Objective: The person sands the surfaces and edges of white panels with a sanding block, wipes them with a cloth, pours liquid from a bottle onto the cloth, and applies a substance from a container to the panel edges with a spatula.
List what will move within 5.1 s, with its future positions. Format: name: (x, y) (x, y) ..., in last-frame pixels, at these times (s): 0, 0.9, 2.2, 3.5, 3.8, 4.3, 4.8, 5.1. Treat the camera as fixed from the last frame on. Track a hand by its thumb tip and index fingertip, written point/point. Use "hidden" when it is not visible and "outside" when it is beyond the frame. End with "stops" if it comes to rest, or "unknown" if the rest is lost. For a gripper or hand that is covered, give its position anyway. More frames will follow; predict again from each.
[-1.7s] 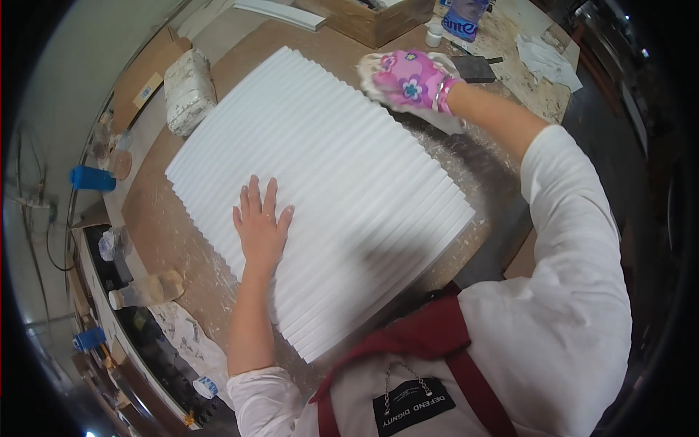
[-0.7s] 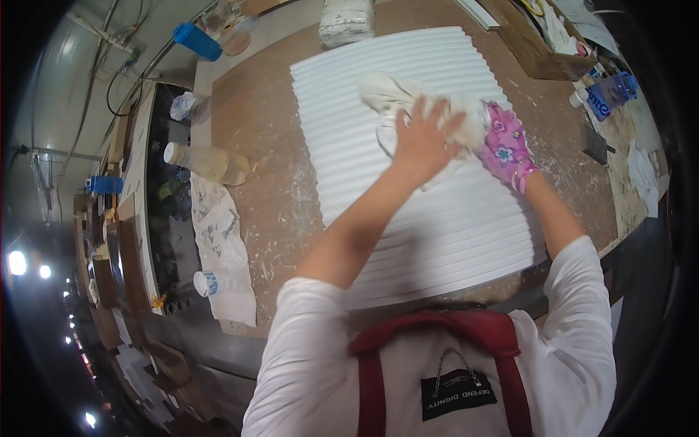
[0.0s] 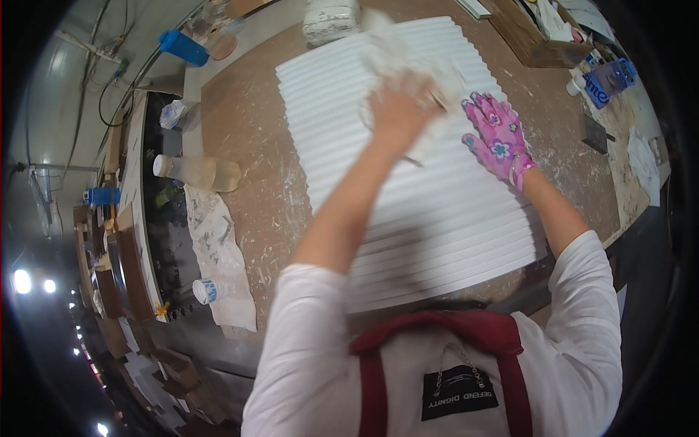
white wiping cloth: (406, 79) (310, 160) (518, 104) (563, 145) stops
left hand: (424, 109)/(413, 79) (290, 164)/(284, 151) (369, 169)/(350, 139) (321, 261)/(304, 236) (333, 260)/(318, 235) (324, 263)/(301, 243) (266, 319)/(266, 312) (215, 325)/(212, 322)
right hand: (472, 137)/(472, 106) (467, 135)/(468, 103) (521, 110)/(519, 98) (545, 182)/(549, 150) (528, 210)/(534, 180) (530, 205)/(534, 170) (474, 201)/(460, 179) (283, 237)/(271, 216)

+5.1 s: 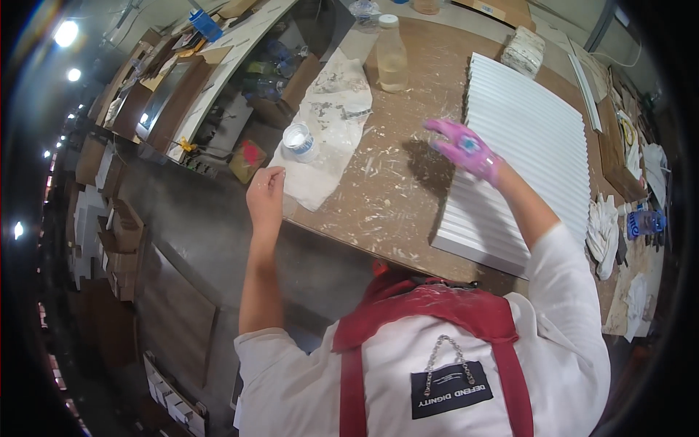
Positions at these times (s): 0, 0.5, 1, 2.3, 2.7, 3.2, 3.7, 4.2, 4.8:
narrow metal spatula: hidden (283, 143) (287, 147) (270, 133) (269, 131) (281, 142) (296, 144) (301, 144) (287, 144)
putty-covered rectangular scraper: hidden (360, 108) (354, 109) (289, 131) (293, 131) (305, 134) stops
left hand: (282, 174)/(281, 170) (284, 150)/(284, 142) (290, 151)/(289, 146) (256, 127)/(255, 138) (251, 125)/(252, 138) (266, 152)/(269, 157) (284, 156)/(285, 160) (287, 160)/(289, 163) (278, 158)/(279, 165)
right hand: (437, 144)/(429, 126) (368, 118)/(363, 103) (361, 109)/(358, 106) (301, 136)/(297, 120) (304, 135)/(303, 122) (314, 125)/(307, 134) (320, 128)/(314, 134) (316, 127)/(307, 135) (316, 127)/(313, 135)

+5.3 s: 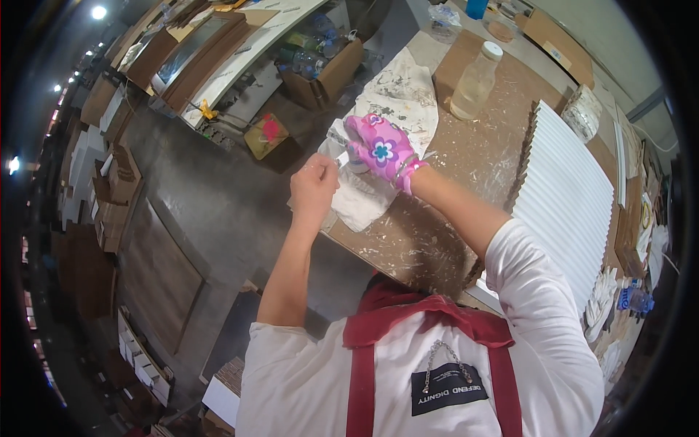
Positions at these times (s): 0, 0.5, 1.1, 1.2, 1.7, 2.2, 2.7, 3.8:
narrow metal spatula: (342, 160) (342, 146) (354, 145) (361, 145) (337, 145) (341, 151) (343, 142) (343, 144)
putty-covered rectangular scraper: (352, 131) (373, 135) (370, 138) (370, 138) (372, 140) (352, 115) (364, 116) (349, 135)
left hand: (334, 162)/(334, 170) (322, 162)/(325, 170) (337, 161)/(339, 169) (341, 161)/(343, 169) (324, 158)/(327, 165) (327, 161)/(321, 167) (334, 147)/(327, 152) (336, 145)/(329, 149)
right hand: (354, 143)/(354, 122) (385, 133)/(376, 140) (380, 134)/(372, 141) (379, 135)/(371, 142) (381, 142)/(374, 145) (358, 120)/(355, 116) (375, 118)/(366, 120) (361, 144)/(358, 125)

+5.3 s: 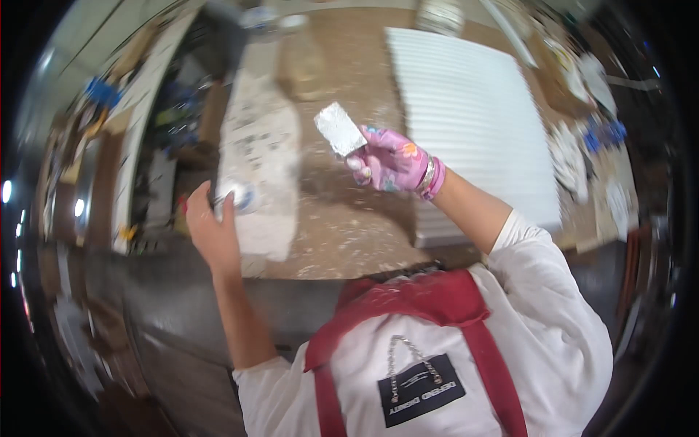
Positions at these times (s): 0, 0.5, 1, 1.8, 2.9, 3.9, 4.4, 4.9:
putty-covered rectangular scraper: (340, 129) (424, 162) (449, 176) (511, 156) (525, 170) (563, 199) (561, 214) (574, 219)
left hand: (227, 198)/(213, 185) (418, 254)/(418, 213) (402, 249)/(410, 216) (421, 244)/(419, 204) (423, 241)/(418, 200) (421, 239)/(420, 197) stops
right hand: (369, 126)/(344, 136) (443, 177)/(440, 155) (470, 163)/(469, 160) (524, 157)/(523, 155) (526, 183)/(529, 181) (561, 208)/(559, 202) (561, 228)/(567, 213) (566, 226)/(570, 214)

